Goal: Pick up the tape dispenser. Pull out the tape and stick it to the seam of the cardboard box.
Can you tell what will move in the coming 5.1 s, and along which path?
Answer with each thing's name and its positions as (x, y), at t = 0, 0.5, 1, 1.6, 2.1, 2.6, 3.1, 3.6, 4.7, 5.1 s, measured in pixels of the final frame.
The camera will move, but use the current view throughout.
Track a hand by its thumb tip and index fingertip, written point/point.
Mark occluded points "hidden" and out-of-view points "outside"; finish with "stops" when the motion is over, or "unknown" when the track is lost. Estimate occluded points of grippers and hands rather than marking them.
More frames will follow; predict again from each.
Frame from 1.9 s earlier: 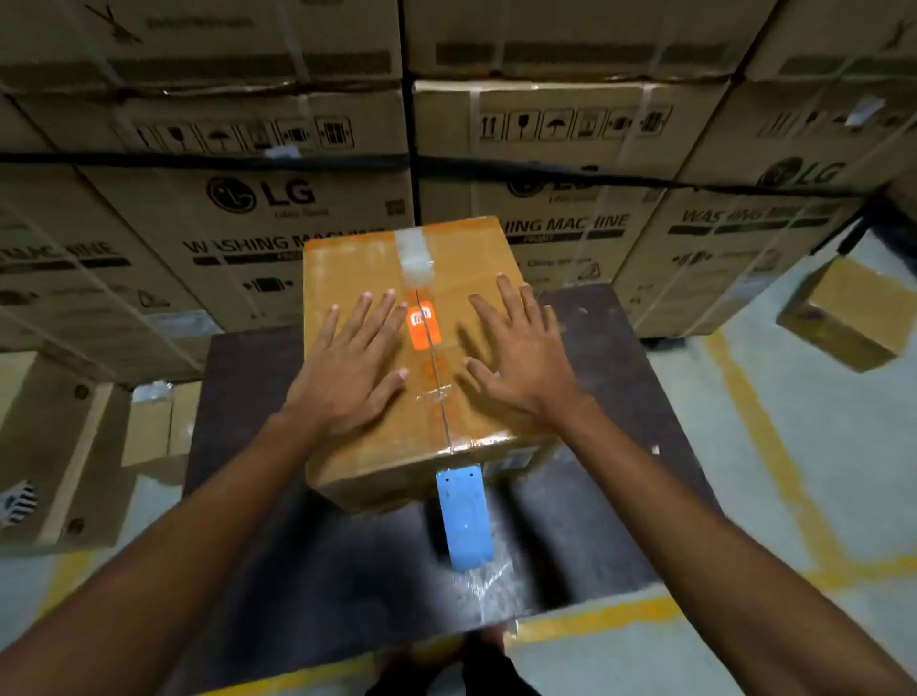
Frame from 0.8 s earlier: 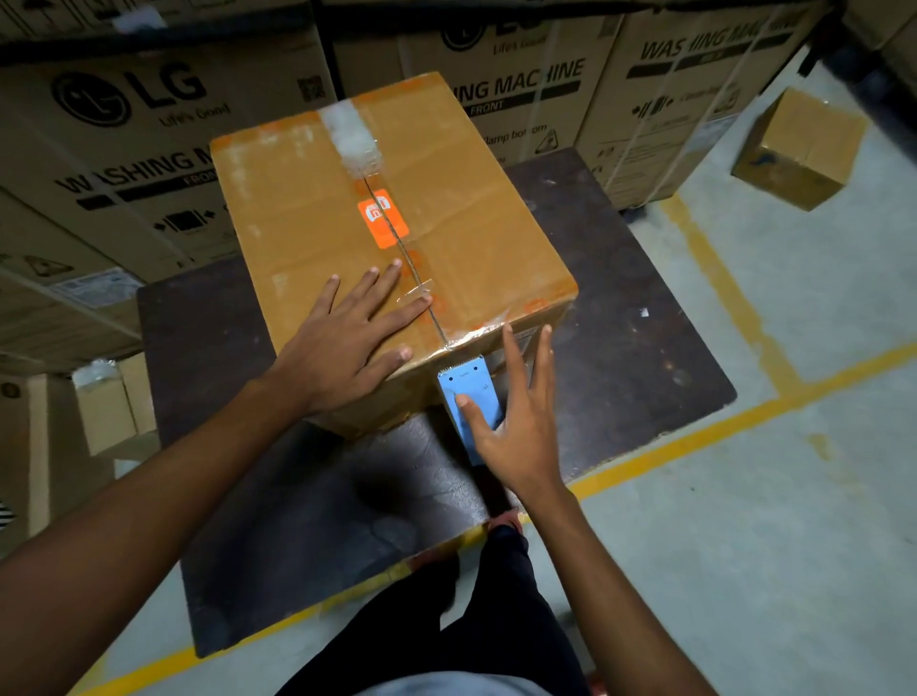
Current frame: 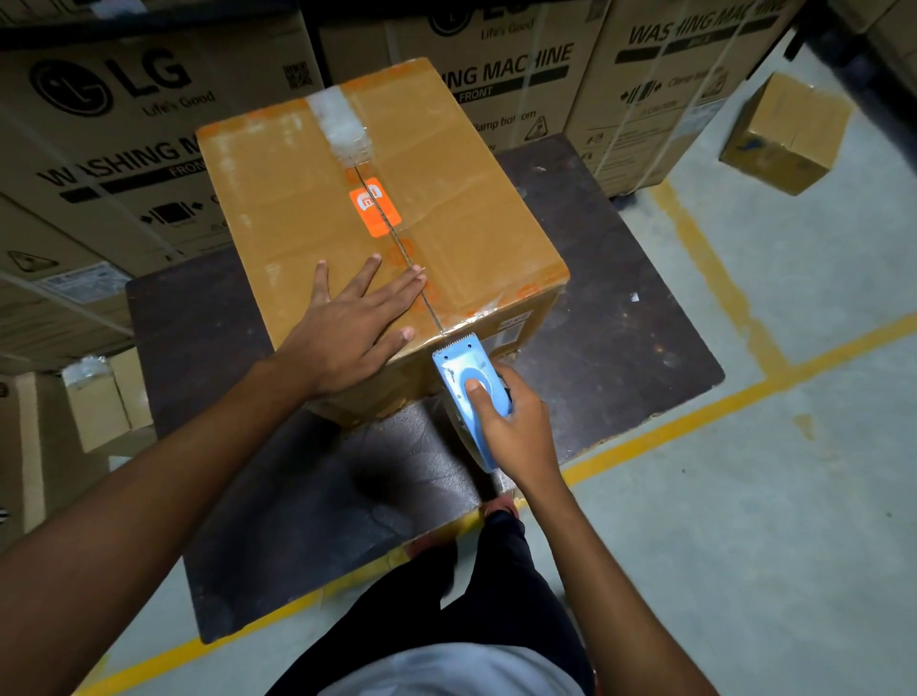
blue tape dispenser with clear tape roll: (473, 403) (472, 402) (467, 430) (489, 424) (505, 407) (503, 388) (468, 356) (460, 356) (423, 290) (425, 281)
left hand: (409, 326)/(418, 272) (409, 326)/(418, 272) (414, 330)/(419, 272) (430, 348)/(420, 274) (427, 341)/(419, 271) (416, 303)/(423, 266) (431, 291)/(436, 257) (419, 295)/(423, 282) (366, 209)/(341, 159) (366, 206)/(333, 157)
right hand: (470, 379)/(475, 370) (469, 372)/(469, 369) (475, 396)/(467, 393) (493, 399)/(493, 382) (473, 403)/(509, 372) (498, 351)/(494, 334) (492, 298)/(448, 324) (483, 305)/(437, 329) (424, 227)/(388, 252) (419, 209)/(410, 201)

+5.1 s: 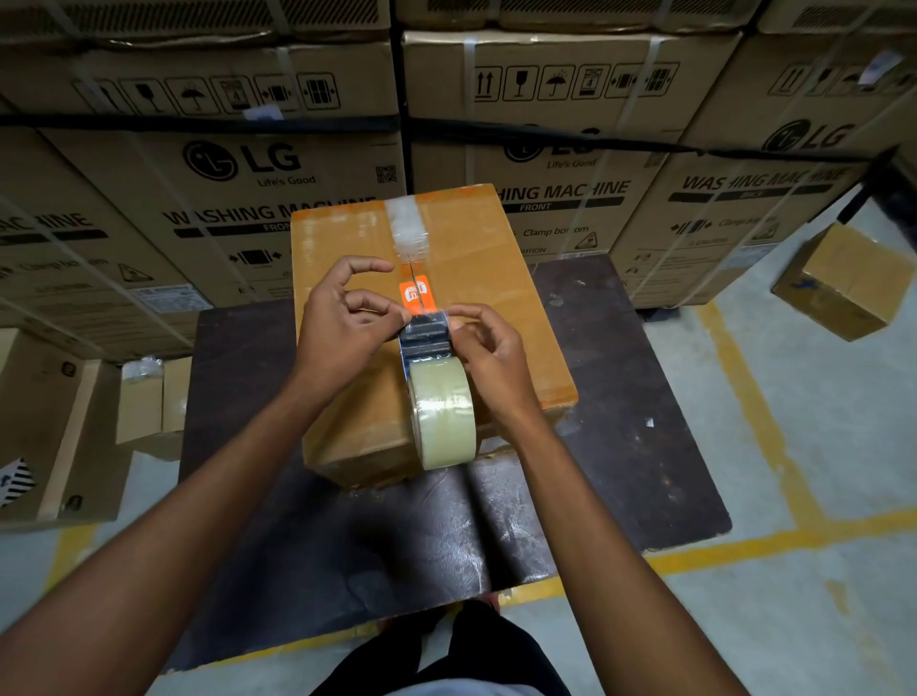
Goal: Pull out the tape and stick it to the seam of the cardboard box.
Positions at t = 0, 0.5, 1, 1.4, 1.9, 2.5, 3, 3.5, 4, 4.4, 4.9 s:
left hand: (404, 316)/(387, 273) (388, 323)/(366, 288) (418, 401)/(409, 377) (429, 403)/(425, 369) (438, 377)/(442, 368) (452, 429)/(452, 413) (428, 433)/(418, 388) (396, 322)/(397, 316) (402, 311)/(408, 316) (410, 311)/(413, 315) (398, 309)/(402, 311)
right hand: (449, 325)/(443, 316) (443, 310)/(441, 314) (445, 308)/(444, 313) (438, 281)/(436, 314) (413, 319)/(429, 320) (409, 304)/(429, 305) (398, 302)/(416, 300) (401, 300)/(429, 292) (408, 301)/(429, 298) (422, 295)/(425, 306) (444, 305)/(452, 284)

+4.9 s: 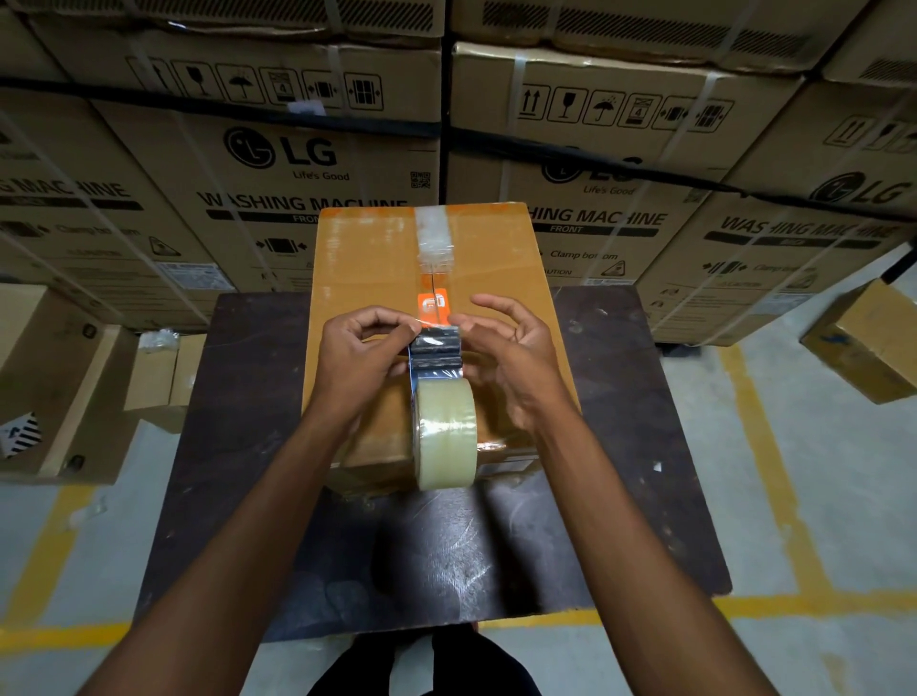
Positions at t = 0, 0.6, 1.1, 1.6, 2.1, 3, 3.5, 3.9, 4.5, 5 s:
left hand: (412, 323)/(416, 326) (417, 310)/(421, 312) (418, 313)/(422, 306) (416, 315)/(420, 308) (415, 316)/(418, 309) (407, 320)/(421, 319) (418, 324)/(420, 313) (416, 324)/(420, 314) (421, 317)/(423, 315) (425, 317)/(428, 320)
right hand: (460, 325)/(470, 304) (458, 317)/(464, 310) (455, 321)/(457, 312) (460, 322)/(458, 314) (460, 324)/(459, 311) (461, 328)/(456, 319) (476, 313)/(465, 307) (439, 320)/(442, 324) stops

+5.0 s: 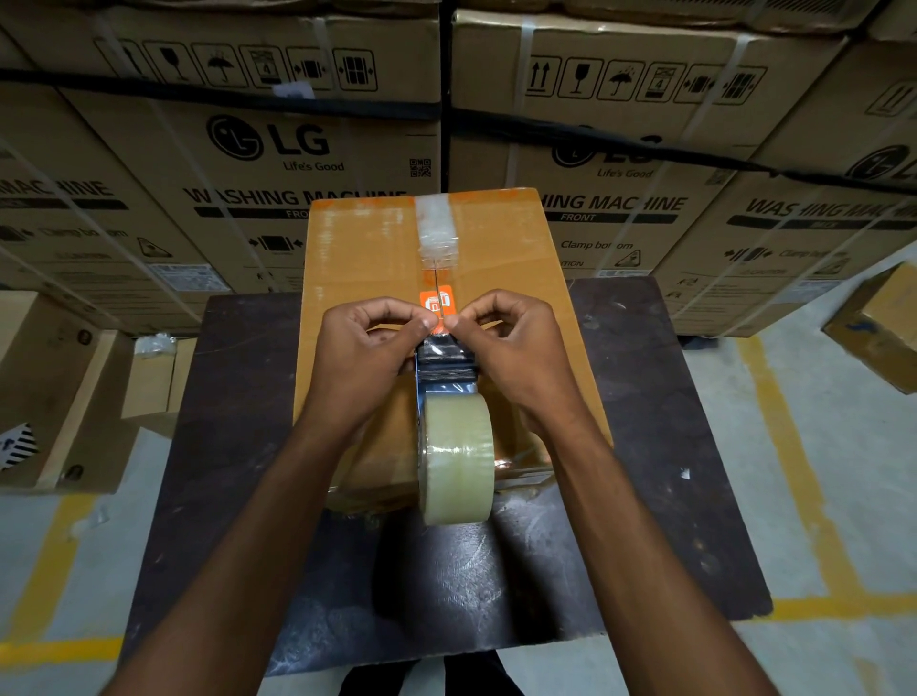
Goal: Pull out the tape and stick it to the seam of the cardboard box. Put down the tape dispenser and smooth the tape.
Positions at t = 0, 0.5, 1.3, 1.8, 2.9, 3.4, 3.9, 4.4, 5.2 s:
blue tape dispenser with clear tape roll: (454, 432) (454, 431) (448, 426) (450, 434) (457, 433) (478, 418) (720, 343) (630, 399) (619, 401)
left hand: (428, 320)/(431, 323) (429, 319)/(433, 322) (423, 316)/(425, 321) (422, 319)/(425, 323) (427, 315)/(429, 321) (444, 295)/(453, 298) (583, 362)/(552, 313) (583, 388)/(556, 329) (587, 385)/(563, 326)
right hand: (449, 316)/(455, 327) (477, 306)/(468, 330) (474, 304)/(467, 329) (464, 303)/(463, 332) (465, 394)/(456, 364) (496, 409)/(484, 360) (700, 354)/(682, 313) (624, 396)/(612, 382) (622, 366)/(602, 399)

